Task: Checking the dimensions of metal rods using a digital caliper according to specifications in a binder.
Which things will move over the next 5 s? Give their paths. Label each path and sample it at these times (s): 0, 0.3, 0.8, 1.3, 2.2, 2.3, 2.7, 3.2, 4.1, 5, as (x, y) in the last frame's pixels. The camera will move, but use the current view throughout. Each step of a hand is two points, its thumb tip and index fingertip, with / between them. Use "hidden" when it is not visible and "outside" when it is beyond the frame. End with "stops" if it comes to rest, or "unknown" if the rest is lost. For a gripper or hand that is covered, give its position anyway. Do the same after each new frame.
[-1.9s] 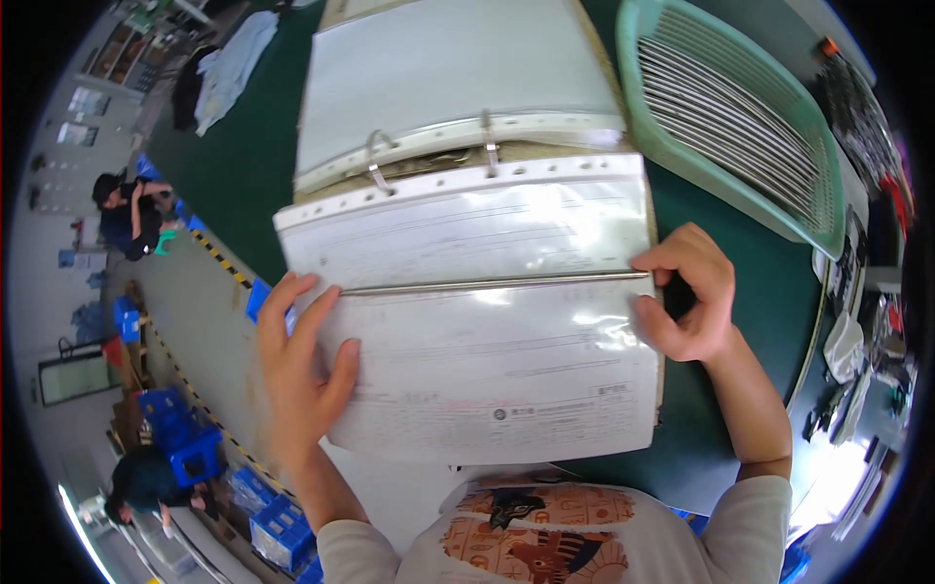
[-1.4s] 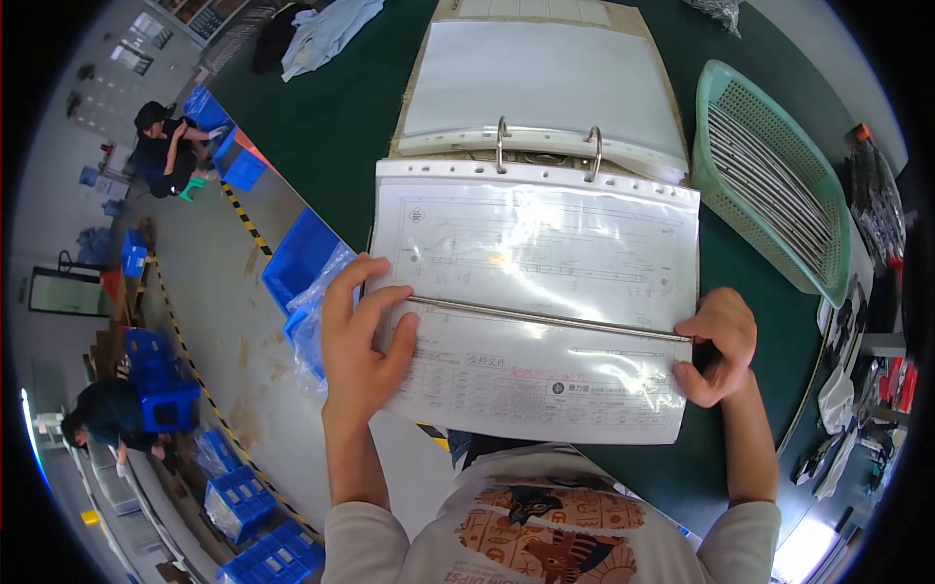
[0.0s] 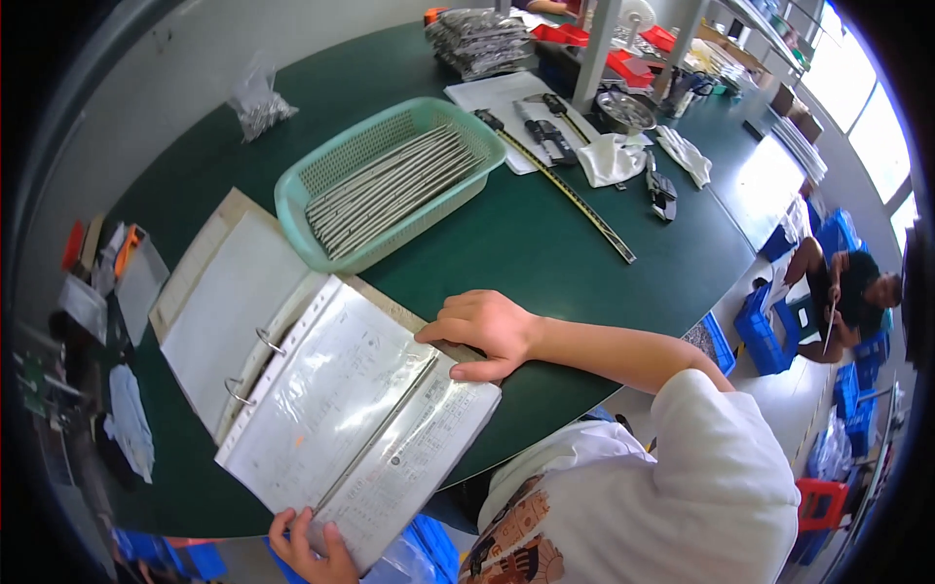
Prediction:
long digital caliper: (555, 178) (555, 178) (565, 154) (580, 135) (380, 378) (372, 380) (405, 360) (411, 377) (349, 348) (398, 358)
steel rod: (380, 429) (383, 422) (373, 436) (383, 450) (364, 459) (364, 459) (364, 459) (364, 459) (371, 447) (338, 213)
left hand: (329, 528)/(306, 513) (321, 515)/(310, 509) (409, 431)/(384, 408) (408, 436)/(398, 421) (307, 478)/(337, 443) (311, 476)/(347, 450) (358, 460)/(375, 441) (356, 472)/(384, 471) (363, 507)/(340, 482) (296, 256)/(301, 234)
right hand: (456, 379)/(421, 340) (481, 274)/(470, 254) (568, 170)/(576, 162) (589, 147)/(594, 144) (486, 298)/(496, 252) (473, 308)/(477, 269) (413, 433)/(412, 379) (417, 436)/(387, 392) (462, 304)/(482, 271) (445, 353)/(467, 315)

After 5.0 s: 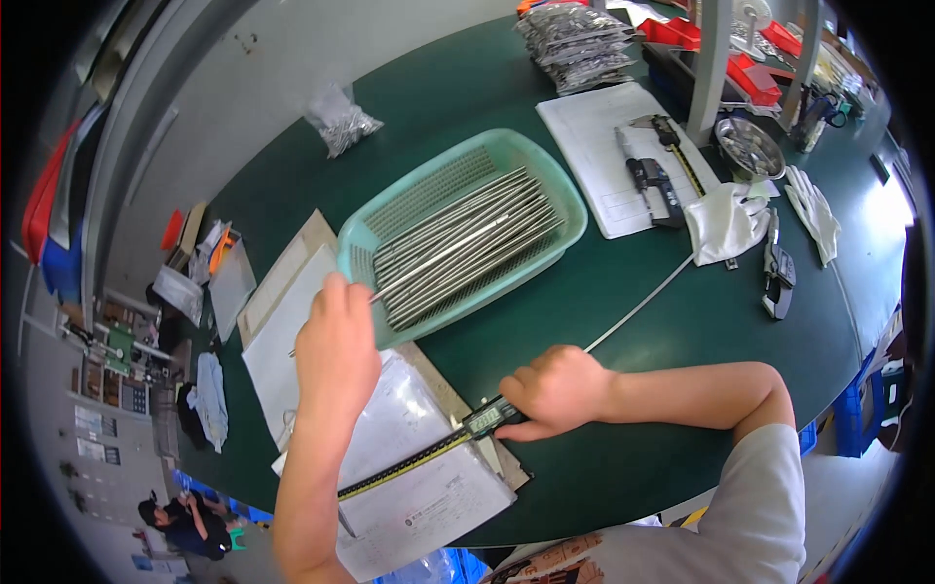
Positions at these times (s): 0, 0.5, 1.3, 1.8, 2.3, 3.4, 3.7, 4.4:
long digital caliper: (435, 450) (431, 450) (437, 449) (442, 434) (442, 414) (469, 408) (464, 430) (470, 432)
steel rod: (402, 280) (453, 270) hidden hidden hidden hidden hidden hidden
steel rod: hidden hidden (445, 237) (387, 486) (450, 507) (440, 493) (431, 500) (437, 501)
left hand: (357, 325)/(361, 305) (433, 274)/(441, 268) (441, 242)/(435, 236) (354, 490)/(356, 479) (449, 518)/(443, 504) (445, 501)/(440, 492) (430, 506)/(426, 497) (427, 508)/(425, 500)
right hand: (500, 431)/(533, 395) (490, 433)/(525, 395) (496, 430)/(518, 395) (530, 406)/(547, 362) (562, 399)/(561, 347) (602, 390)/(570, 339) (607, 397)/(557, 343) (606, 407)/(587, 365)

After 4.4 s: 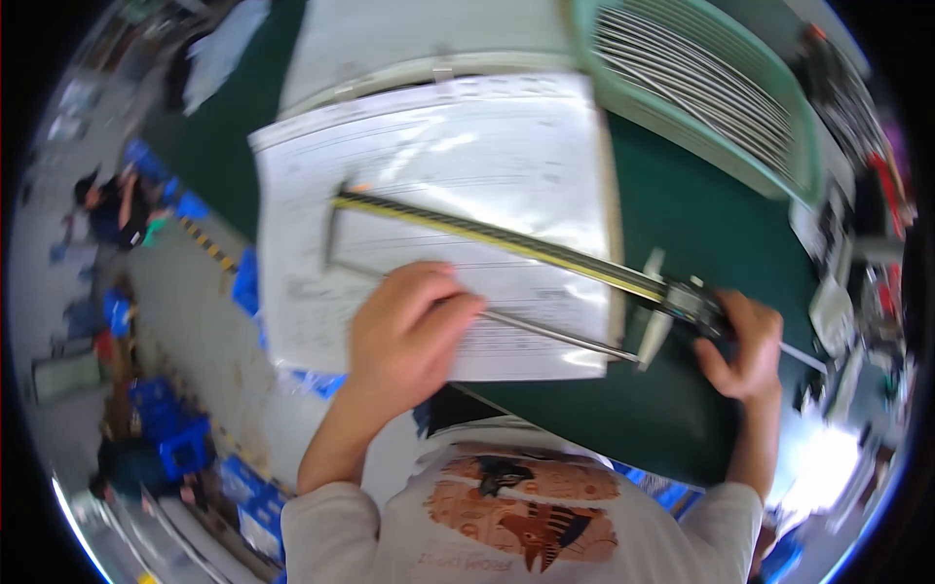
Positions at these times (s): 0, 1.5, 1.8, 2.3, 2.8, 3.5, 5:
left hand: (456, 311)/(471, 302) (451, 309)/(461, 299) (455, 307)/(464, 299) (440, 314)/(456, 292) (441, 319)/(446, 281) stops
right hand: (695, 345)/(709, 296) (692, 338)/(712, 308) (680, 345)/(717, 320) (676, 343)/(718, 329) (673, 349)/(712, 325) stops

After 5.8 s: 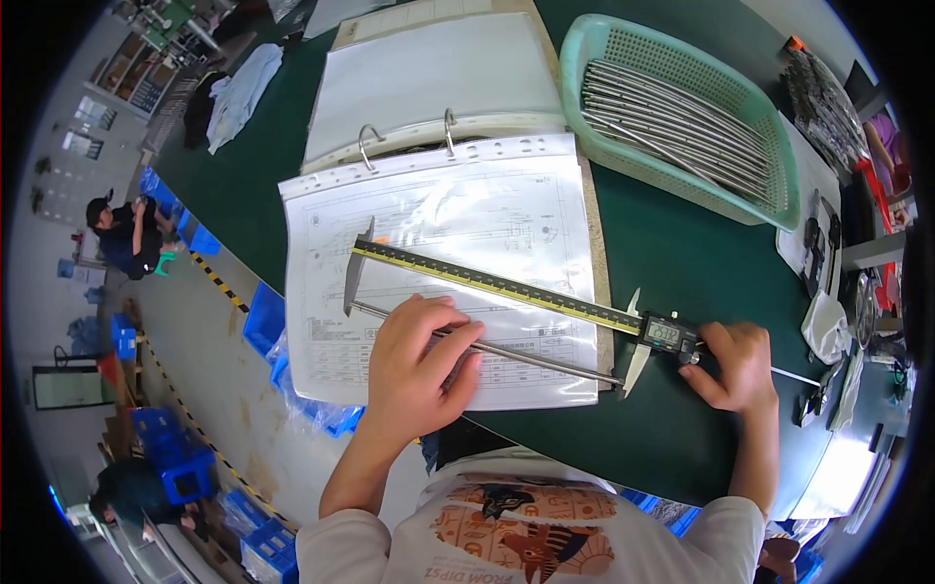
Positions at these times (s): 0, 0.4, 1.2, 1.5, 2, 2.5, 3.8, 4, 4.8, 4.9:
long digital caliper: (533, 295) (540, 297) (545, 302) (544, 301) (533, 301) (549, 279) (539, 300) stops
steel rod: (485, 346) (487, 348) (690, 150) (674, 144) stops
steel rod: hidden hidden hidden (670, 114) (689, 79) (509, 364) (487, 354) stops
left hand: (474, 353)/(479, 332) (472, 355)/(471, 341) (638, 131)/(638, 126) (652, 120)/(648, 115) (638, 80)/(645, 79) (474, 363)/(483, 347) (443, 346)/(453, 336) (441, 347)/(451, 336) (429, 347)/(439, 333) (428, 347)/(439, 332)
right hand: (681, 368)/(706, 343) (679, 366)/(703, 346) (643, 357)/(668, 333) (643, 356)/(668, 331) (652, 359)/(679, 337) (692, 351)/(710, 325) (684, 363)/(704, 336) (678, 366)/(705, 340) (667, 374)/(704, 349) (666, 372)/(703, 347)

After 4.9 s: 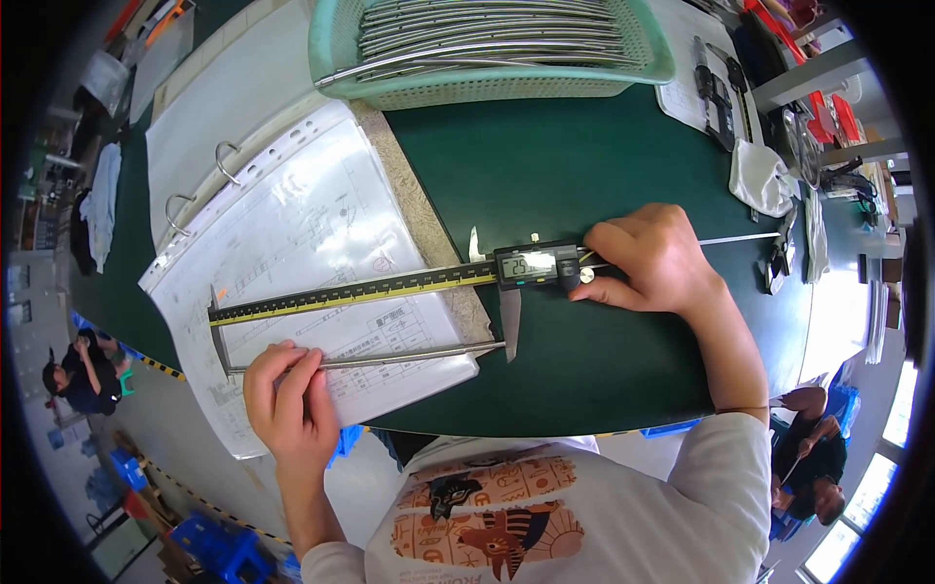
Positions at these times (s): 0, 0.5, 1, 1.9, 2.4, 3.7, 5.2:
long digital caliper: (406, 283) (404, 285) (402, 282) (413, 245) (412, 245) (404, 274) (403, 280)
left hand: (315, 373)/(314, 356) (314, 378)/(306, 352) (338, 375)/(320, 356) (362, 358)/(353, 343) (367, 352)/(354, 343) (347, 361)/(337, 354) (334, 372)/(321, 347)
right hand: (575, 299)/(609, 255) (577, 298)/(606, 256) (584, 286)/(598, 243) (617, 263)/(616, 224) (615, 265)/(621, 229) (600, 284)/(609, 243) (580, 287)/(605, 248)

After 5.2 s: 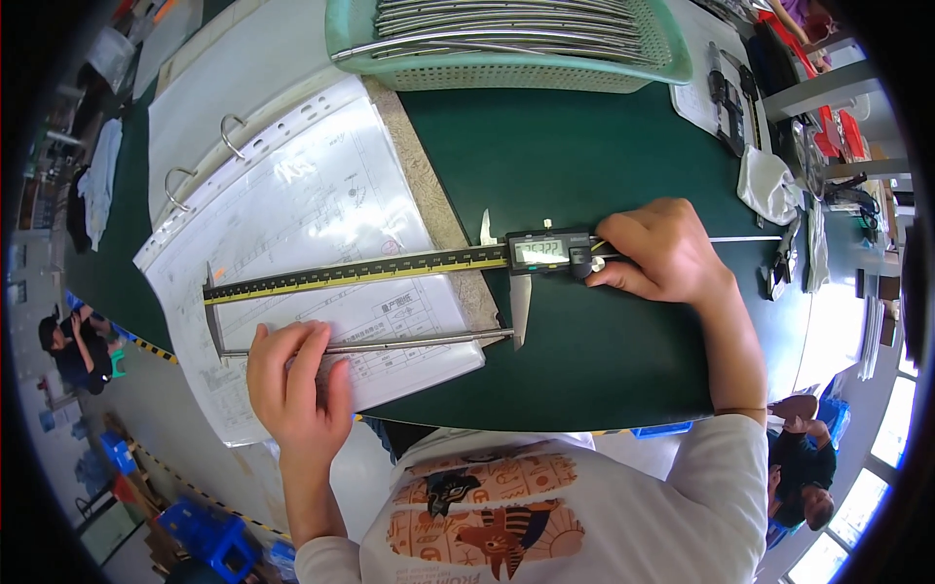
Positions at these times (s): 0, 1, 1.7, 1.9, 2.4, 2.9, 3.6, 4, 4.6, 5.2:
long digital caliper: (409, 266) (407, 263) (403, 270) (390, 272) (408, 267) (404, 271) (416, 243) (422, 224) (420, 228) (414, 237)
steel rod: (365, 346) (362, 342) (366, 377) (300, 274) (498, 47) hidden hidden hidden hidden hidden
steel rod: hidden hidden hidden hidden hidden outside (396, 351) (381, 330) (377, 335) (371, 338)
left hand: (333, 358)/(322, 331) (335, 360)/(320, 330) (331, 386)/(320, 381) (270, 284)/(254, 278) (483, 43)/(467, 40) outside (378, 355)/(377, 336) (374, 348)/(367, 324) (375, 352)/(369, 331) (362, 348)/(362, 332)
right hand: (589, 281)/(615, 244) (588, 290)/(601, 235) (582, 279)/(600, 248) (576, 276)/(602, 247) (561, 276)/(582, 244) (549, 279)/(574, 249) (599, 260)/(608, 225) (611, 248)/(623, 214) stops

